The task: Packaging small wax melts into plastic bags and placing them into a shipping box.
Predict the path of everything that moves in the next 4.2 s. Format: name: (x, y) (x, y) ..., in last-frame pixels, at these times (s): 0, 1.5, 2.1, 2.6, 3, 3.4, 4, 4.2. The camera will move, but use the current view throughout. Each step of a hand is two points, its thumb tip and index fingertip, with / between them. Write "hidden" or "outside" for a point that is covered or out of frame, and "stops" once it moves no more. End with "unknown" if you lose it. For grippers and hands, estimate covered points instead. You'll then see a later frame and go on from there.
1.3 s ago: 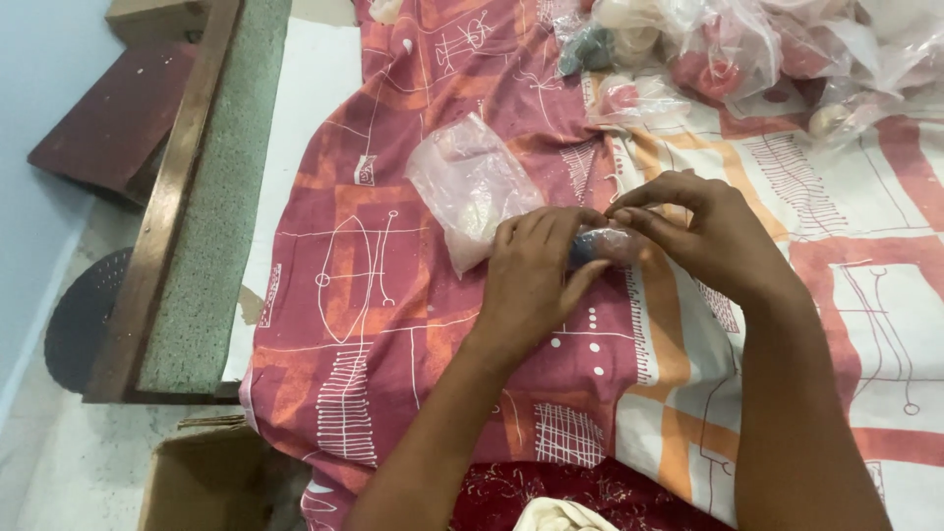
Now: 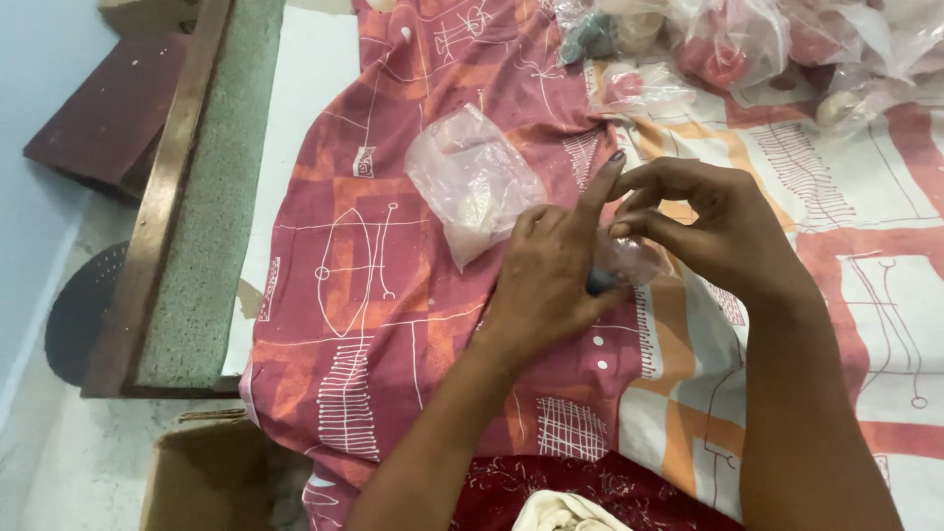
small clear plastic bag with blue wax melt: (622, 263) (350, 370) (243, 529) outside (373, 481) (423, 451) hidden hidden
left hand: (633, 294)/(605, 163) (384, 422)/(335, 325) outside/(202, 516) outside (354, 485)/(352, 480) (428, 459)/(422, 460) (363, 507)/(348, 493) (270, 527)/(234, 512)

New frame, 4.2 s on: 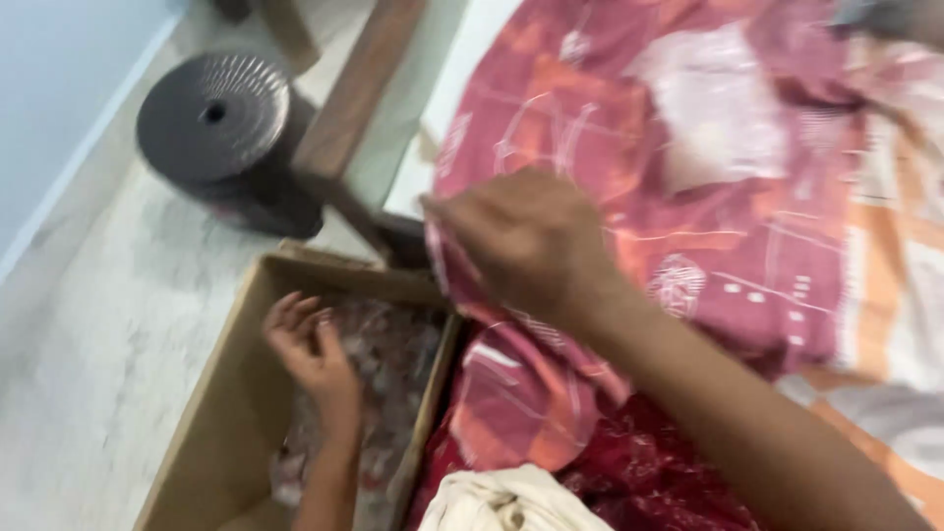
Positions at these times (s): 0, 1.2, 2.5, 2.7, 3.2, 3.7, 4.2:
clear zip bag with red wax melts: hidden outside (889, 51) (868, 75) (879, 88) (913, 99) (919, 113)
left hand: (330, 319)/(301, 295) outside (812, 25)/(801, 8) (798, 23)/(800, 19) (802, 14)/outside (913, 30)/outside (932, 65)/outside
right hand: (442, 219)/(438, 204) outside outside outside outside outside outside

